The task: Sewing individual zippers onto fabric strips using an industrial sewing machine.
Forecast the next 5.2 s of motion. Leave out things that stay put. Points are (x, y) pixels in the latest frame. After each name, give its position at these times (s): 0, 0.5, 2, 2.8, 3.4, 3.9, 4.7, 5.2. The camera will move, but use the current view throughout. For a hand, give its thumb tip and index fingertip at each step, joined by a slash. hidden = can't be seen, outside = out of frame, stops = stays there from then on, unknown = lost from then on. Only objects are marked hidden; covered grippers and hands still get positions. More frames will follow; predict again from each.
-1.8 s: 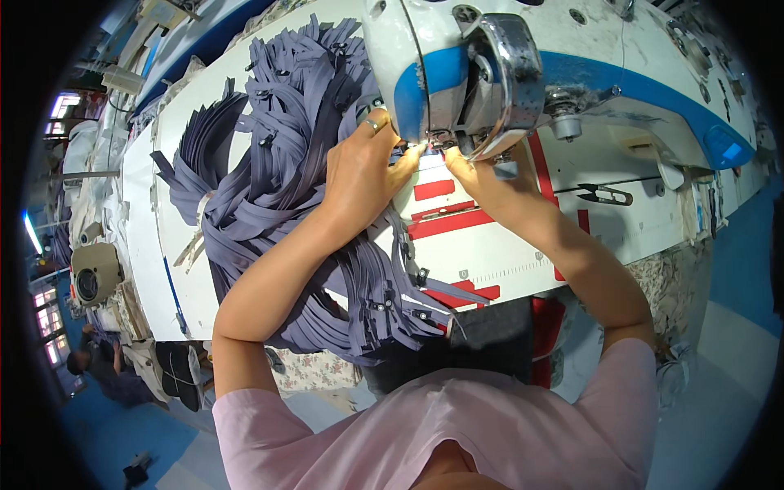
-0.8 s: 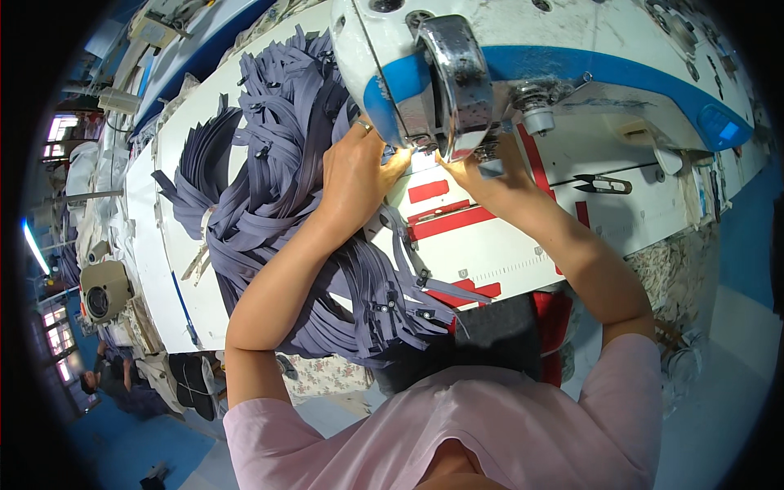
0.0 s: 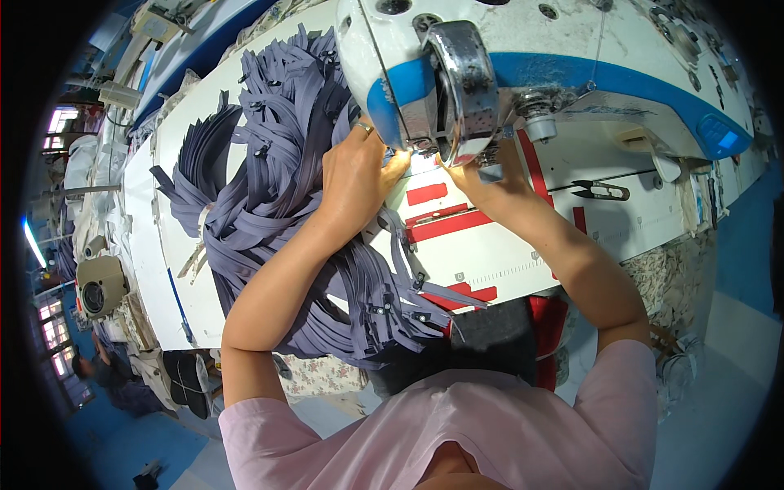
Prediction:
grey-purple zipper: (390, 154) (390, 156) (348, 108) hidden hidden hidden hidden hidden
grey-purple zipper: (397, 233) (397, 233) (437, 199) (435, 166) (436, 168) (425, 159) (408, 154) (392, 154)
left hand: (400, 158)/(391, 140) (402, 160)/(391, 142) (427, 204)/(421, 187) (414, 185)/(415, 164) (426, 179)/(420, 169) (414, 161)/(396, 157) (405, 158)/(388, 154) (403, 158)/(391, 146)
right hand: (442, 145)/(446, 128) (440, 143)/(453, 130) (463, 214)/(463, 190) (455, 181)/(461, 175) (462, 177)/(464, 161) (445, 164)/(445, 146) (453, 173)/(445, 152) (458, 167)/(447, 144)

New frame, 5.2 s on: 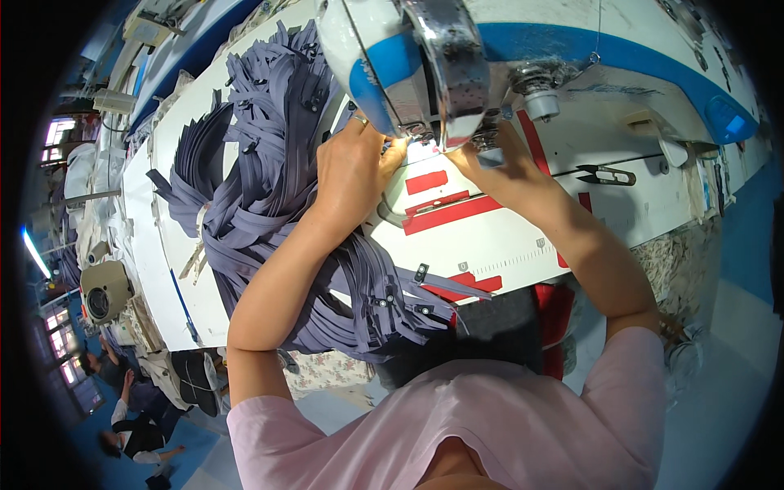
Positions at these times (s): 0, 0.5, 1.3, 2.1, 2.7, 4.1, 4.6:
grey-purple zipper: (388, 143) (389, 143) (394, 143) (342, 70) (333, 51) hidden hidden
left hand: (401, 146)/(387, 135) (398, 148)/(388, 134) (402, 148)/(391, 133) (337, 100)/(336, 89) (370, 101)/(364, 86) (406, 160)/(405, 148) (408, 163)/(408, 152)
right hand: (457, 154)/(445, 131) (453, 148)/(442, 124) (464, 131)/(452, 114) (447, 172)/(449, 154) (368, 218)/(362, 204) (453, 159)/(450, 148) (470, 170)/(449, 147)

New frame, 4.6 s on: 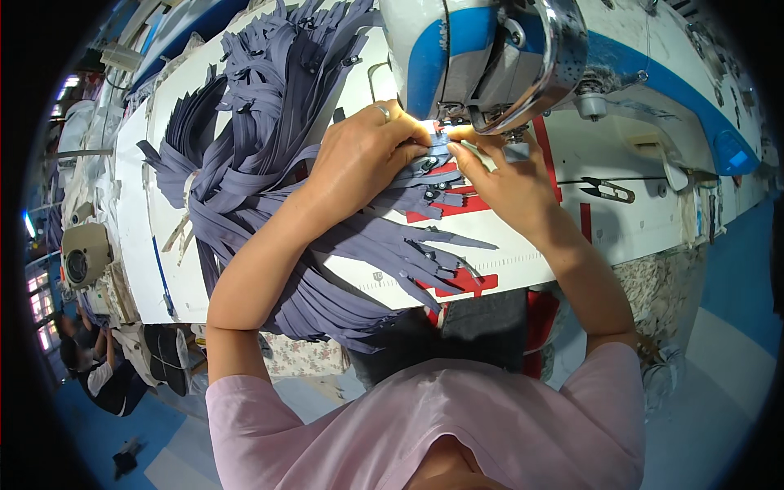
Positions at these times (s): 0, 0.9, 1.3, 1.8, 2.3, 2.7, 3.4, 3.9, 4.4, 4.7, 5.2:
grey-purple zipper: (436, 145) (431, 142) (400, 128) (394, 126) (390, 128) (387, 126) (389, 126) (392, 128) (393, 128) (357, 52) hidden
grey-purple zipper: (419, 179) (419, 179) (419, 179) (419, 179) (419, 179) (419, 179) (419, 179) (419, 179) (419, 179) (419, 179) (435, 156)
left hand: (417, 151)/(419, 140) (422, 149)/(415, 137) (418, 136)/(408, 123) (415, 136)/(407, 121) (410, 143)/(402, 129) (408, 138)/(398, 121) (408, 140)/(397, 121) (410, 139)/(402, 120) (409, 139)/(400, 120) (384, 107)/(383, 95) (429, 171)/(412, 159)
right hand: (474, 168)/(456, 142) (457, 153)/(468, 141) (454, 140)/(464, 126) (451, 138)/(463, 123) (458, 149)/(464, 104) (472, 149)/(466, 112) (455, 131)/(457, 115) (458, 137)/(460, 123) (465, 138)/(467, 126) (462, 155)/(466, 140) (458, 175)/(453, 157)

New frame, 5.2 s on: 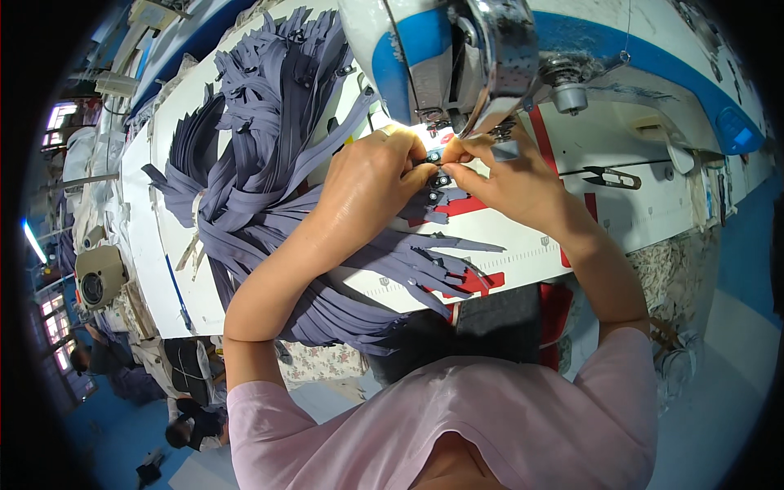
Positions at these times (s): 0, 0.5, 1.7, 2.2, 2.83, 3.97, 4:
grey-purple zipper: (432, 159) (433, 151) (421, 140) (392, 139) (391, 136) stops
left hand: (429, 174)/(410, 163) (422, 163)/(413, 147) (411, 147)/(396, 142) (407, 139)/(397, 126) (404, 142)/(401, 121) (401, 140)/(394, 119) (402, 140)/(393, 119)
right hand: (459, 175)/(452, 157) (454, 163)/(456, 150) (457, 151)/(460, 136) (466, 149)/(452, 130) (466, 155)/(448, 108) (467, 140)/(465, 135) (466, 142)/(465, 136)

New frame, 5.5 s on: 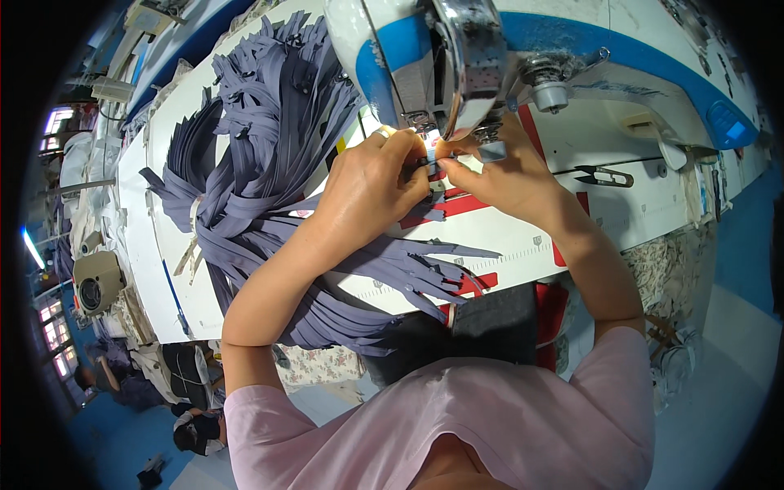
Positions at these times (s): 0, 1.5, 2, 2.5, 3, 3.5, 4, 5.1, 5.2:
grey-purple zipper: (431, 157) (431, 163) (433, 159) (423, 145) (412, 147) stops
left hand: (424, 173)/(413, 157) (412, 164)/(409, 153) (421, 169)/(414, 161) (413, 153)/(404, 139) (401, 140)/(399, 122) (397, 145)/(392, 140) (395, 140)/(389, 136) (396, 147)/(387, 137) (399, 147)/(392, 134)
right hand: (449, 163)/(459, 153) (451, 164)/(459, 159) (461, 166)/(473, 158) (445, 151)/(449, 141) (442, 145)/(442, 118) (463, 154)/(444, 124) (458, 147)/(449, 120) (440, 156)/(442, 127) (448, 156)/(445, 129)

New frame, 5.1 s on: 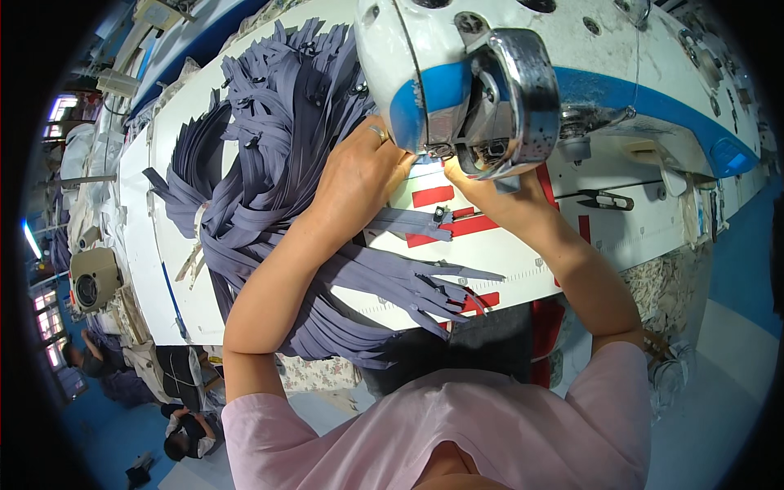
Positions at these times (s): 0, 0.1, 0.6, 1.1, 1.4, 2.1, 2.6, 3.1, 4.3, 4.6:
grey-purple zipper: (423, 162) (423, 160) (420, 156) (417, 157) (413, 152) (417, 153) (420, 149) (416, 151) (372, 139) (372, 139)
grey-purple zipper: (418, 223) (418, 223) (418, 223) (418, 223) (418, 223) (418, 223) (418, 223) (418, 223) (442, 194) (437, 202)
left hand: (406, 164)/(398, 153) (409, 164)/(403, 151) (404, 162)/(399, 151) (401, 161)/(395, 153) (398, 157)/(397, 144) (401, 161)/(399, 144) (402, 159)/(398, 142) (403, 160)/(397, 146) (429, 197)/(424, 184) (430, 204)/(423, 189)
right hand: (448, 175)/(451, 146) (456, 174)/(454, 147) (477, 178)/(451, 148) (495, 169)/(466, 150) (485, 170)/(460, 144) (462, 179)/(451, 143) (472, 166)/(454, 133) (450, 173)/(448, 134) (459, 192)/(458, 173) (447, 199)/(452, 189)

